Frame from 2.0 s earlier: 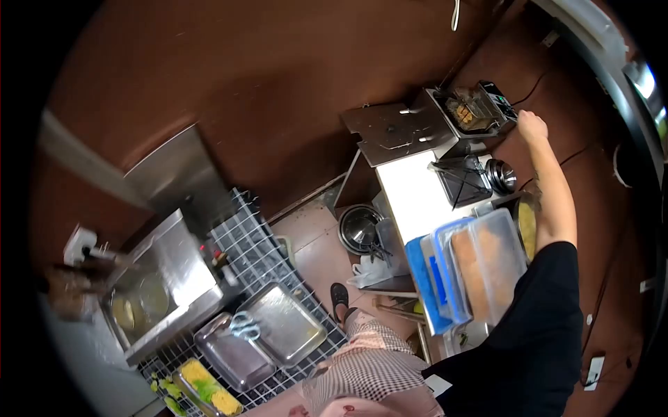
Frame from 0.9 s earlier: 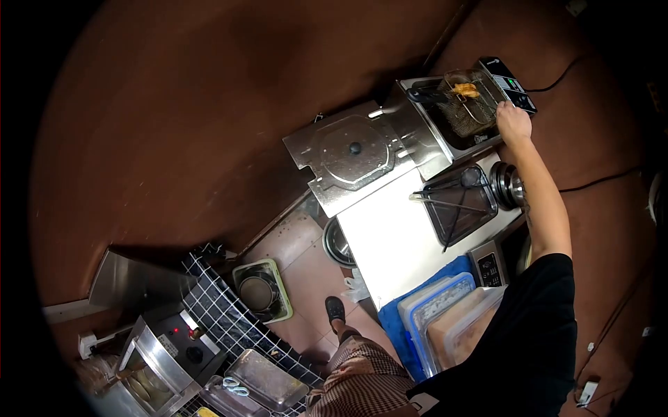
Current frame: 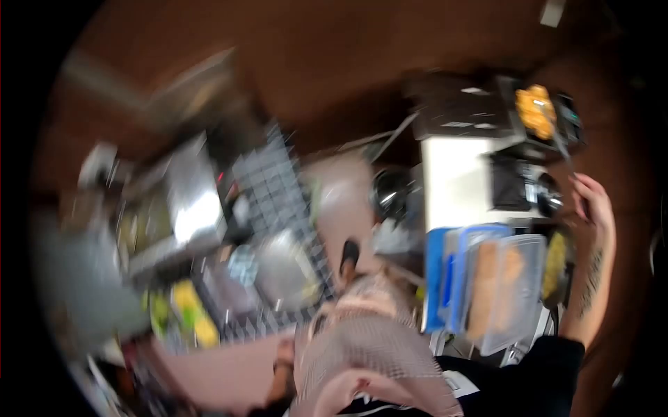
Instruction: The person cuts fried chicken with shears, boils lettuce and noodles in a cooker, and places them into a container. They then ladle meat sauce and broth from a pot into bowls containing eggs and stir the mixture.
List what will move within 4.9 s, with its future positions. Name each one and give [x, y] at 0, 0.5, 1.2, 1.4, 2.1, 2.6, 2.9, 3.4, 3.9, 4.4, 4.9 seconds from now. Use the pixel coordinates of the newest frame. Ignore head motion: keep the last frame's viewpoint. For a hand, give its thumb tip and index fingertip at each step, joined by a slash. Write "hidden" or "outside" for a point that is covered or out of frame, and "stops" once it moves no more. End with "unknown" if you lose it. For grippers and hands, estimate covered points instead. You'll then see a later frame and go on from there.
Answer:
metal tongs: [562, 147] [301, 285] [221, 335] [245, 333] [265, 309] [279, 292] [279, 300] [279, 301] [273, 294] [272, 297] [277, 301]
fried chicken: [535, 111] [270, 283] [242, 313] [242, 313] [267, 287] [276, 280] [275, 285] [278, 288] [275, 283] [271, 284] [272, 288]
light blue kitchen shears: [239, 266] [239, 266] [234, 264] [241, 258] [329, 290] [337, 286] [333, 297] [326, 290] [329, 285] [322, 298] [322, 299]
left hand: [290, 338]/[295, 339] [266, 360]/[266, 358] [240, 351]/[250, 350] [252, 355]/[259, 349] [265, 329]/[265, 326] [274, 311]/[280, 312] [275, 322]/[282, 322] [269, 321]/[275, 322] [261, 310]/[268, 313] [263, 315]/[271, 317] [268, 322]/[274, 324]
right hand: [577, 182]/[570, 179] [331, 298]/[326, 289] [237, 292]/[235, 282] [245, 268]/[242, 264] [329, 302]/[329, 304] [340, 303]/[337, 303] [327, 314]/[334, 310] [318, 302]/[327, 305] [321, 297]/[332, 302] [315, 311]/[326, 314] [314, 310]/[325, 314]

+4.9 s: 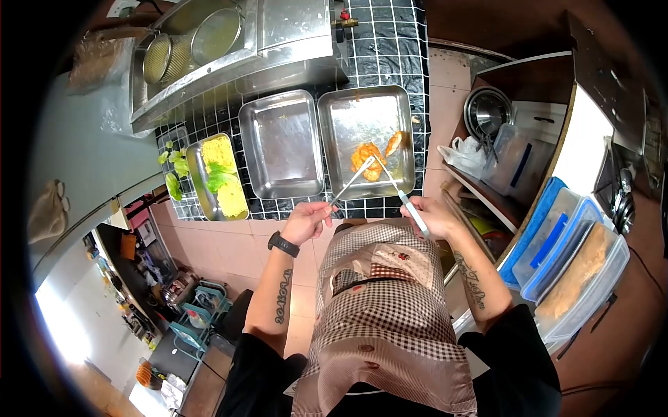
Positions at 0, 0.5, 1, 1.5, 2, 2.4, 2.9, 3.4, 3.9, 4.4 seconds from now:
metal tongs: [351, 181] [353, 182] [349, 177] [345, 184] [347, 188] [348, 188] [344, 183] [338, 192] stops
light blue kitchen shears: [403, 197] [404, 186] [403, 179] [399, 200] [394, 197] [392, 188] [387, 175] [401, 209] [396, 204] [395, 200]
right hand: [400, 210]/[410, 220] [403, 200]/[415, 213] [398, 186]/[412, 201] [397, 214]/[406, 221] [389, 205]/[403, 219] [388, 197]/[405, 213] [379, 181]/[404, 198] [396, 225]/[411, 229] [391, 217]/[404, 225] [390, 213]/[405, 222]

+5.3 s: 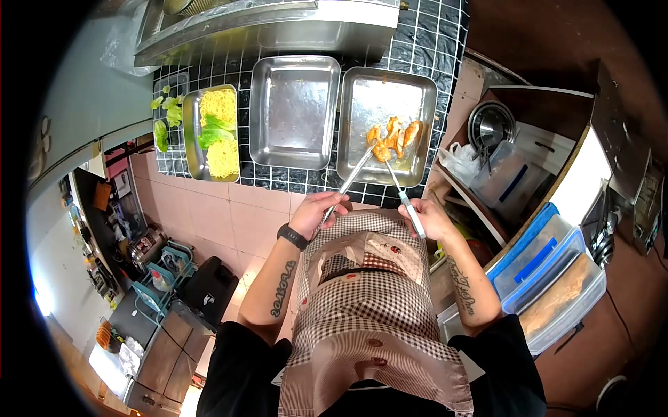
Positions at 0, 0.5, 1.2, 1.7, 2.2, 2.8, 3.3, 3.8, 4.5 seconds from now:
metal tongs: [352, 176] [349, 176] [340, 173] [339, 171] [338, 171] [336, 165] [291, 168] [217, 155] [217, 155]
fried chicken: [388, 141] [388, 140] [385, 139] [386, 139] [387, 139] [386, 138] [380, 137] [380, 137] [430, 170]
light blue kitchen shears: [403, 196] [404, 191] [403, 191] [401, 178] [400, 169] [417, 164] [374, 112] [318, 84] [318, 84]
steel tray for chicken: [387, 126] [387, 126] [387, 126] [387, 126] [387, 126] [387, 126] [387, 126] [381, 130] [433, 151]
steel tray of noodles and lettuce: [212, 133] [212, 133] [212, 133] [212, 133] [212, 133] [212, 133] [212, 133] [212, 133] [222, 148]
left hand: [337, 194]/[346, 200] [334, 193]/[342, 199] [327, 189]/[336, 195] [324, 187]/[333, 195] [320, 187]/[327, 196] [321, 182]/[324, 190] [303, 193]/[297, 181] [249, 178]/[231, 157] [193, 193]/[194, 191]
right hand: [398, 208]/[408, 220] [399, 203]/[409, 216] [400, 203]/[412, 214] [395, 187]/[411, 203] [394, 174]/[407, 195] [412, 170]/[424, 193] [381, 140]/[394, 122] [353, 126]/[363, 107] [447, 216]/[448, 210]

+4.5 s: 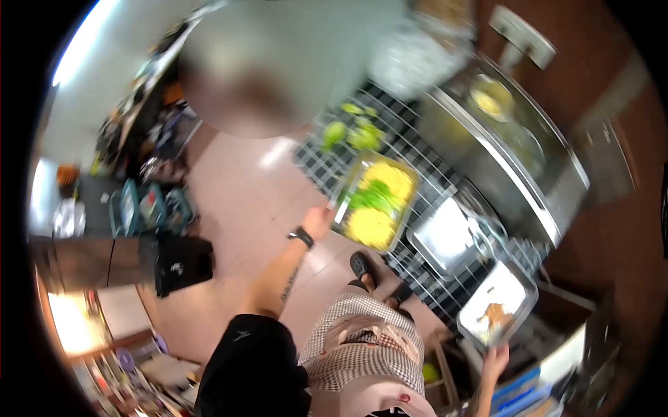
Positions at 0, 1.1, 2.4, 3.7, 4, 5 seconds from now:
fried chicken: [495, 316] [192, 81] [185, 34] stops
steel tray for chicken: [498, 305] [189, 79] [182, 36] stops
steel tray of noodles and lettuce: [375, 201] [152, 113] [164, 57] stops
clear round plastic container: hidden hidden hidden outside outside [182, 6]
stack of clear plastic containers: hidden hidden hidden outside outside [183, 3]
left hand: [332, 211]/[329, 210] [138, 128]/[139, 132] [160, 51]/[162, 47] [162, 66]/[163, 68] [167, 36]/[169, 37] [177, 13]/[179, 11]
right hand: [492, 346]/[493, 343] [189, 74]/[189, 74] [176, 28]/[179, 28] outside outside [182, 5]/outside

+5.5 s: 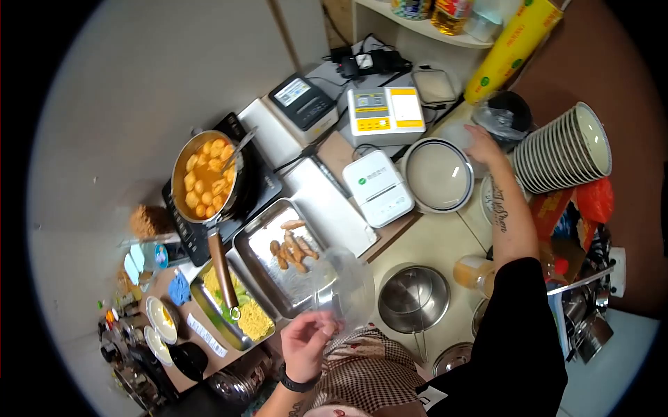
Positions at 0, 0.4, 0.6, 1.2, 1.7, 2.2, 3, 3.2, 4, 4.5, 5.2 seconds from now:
clear round plastic container: [341, 289] [320, 377] outside outside outside outside outside outside outside stops
bunch of lettuce leaves: hidden hidden hidden [543, 402] [543, 402] [547, 397] [583, 399] stops
left hand: [330, 329]/[328, 315] [330, 408]/[332, 403] outside outside outside outside outside outside outside stops
right hand: [468, 151]/[470, 126] [489, 173]/[492, 155] outside outside outside [541, 406]/[547, 399] [590, 402]/[592, 400] [594, 398]/[596, 394] [591, 399]/[590, 399] [592, 399]/[590, 400] [594, 393]/[595, 391]

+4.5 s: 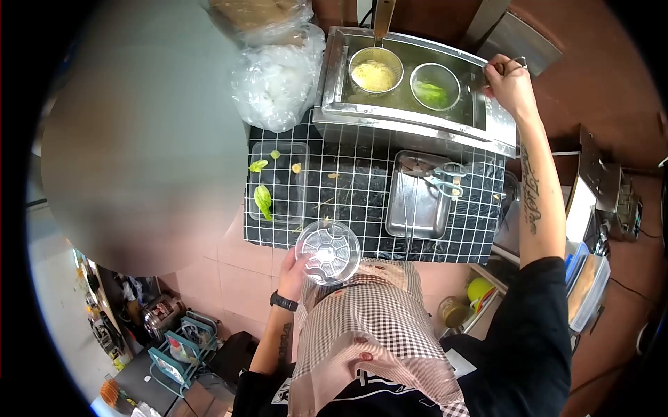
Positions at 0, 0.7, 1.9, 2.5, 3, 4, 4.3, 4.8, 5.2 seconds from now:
clear round plastic container: [328, 251] [330, 252] [330, 248] [332, 247] [335, 244] [379, 213] [385, 195] [461, 134] [504, 134]
bunch of lettuce leaves: [431, 93] [425, 91] [425, 98] [430, 96] [431, 96] [481, 94] [475, 100] [460, 56] [484, 120]
mesh strainer with wooden handle: [435, 87] [428, 88] [427, 94] [430, 86] [433, 92] [478, 93] [469, 99] [455, 50] [512, 14]
left hand: [305, 255]/[306, 242] [308, 257]/[307, 244] [308, 251]/[308, 238] [309, 250]/[309, 238] [309, 244]/[310, 232] [340, 210]/[347, 189] [352, 196]/[353, 173] [401, 110]/[416, 99] [424, 112]/[449, 92]
right hand: [487, 66]/[489, 74] [434, 36]/[438, 34] [469, 67]/[475, 68] [474, 60]/[479, 62] [482, 87]/[483, 92] [498, 193]/[496, 187] [489, 191]/[488, 185] [484, 233]/[488, 234] [514, 240]/[518, 246]

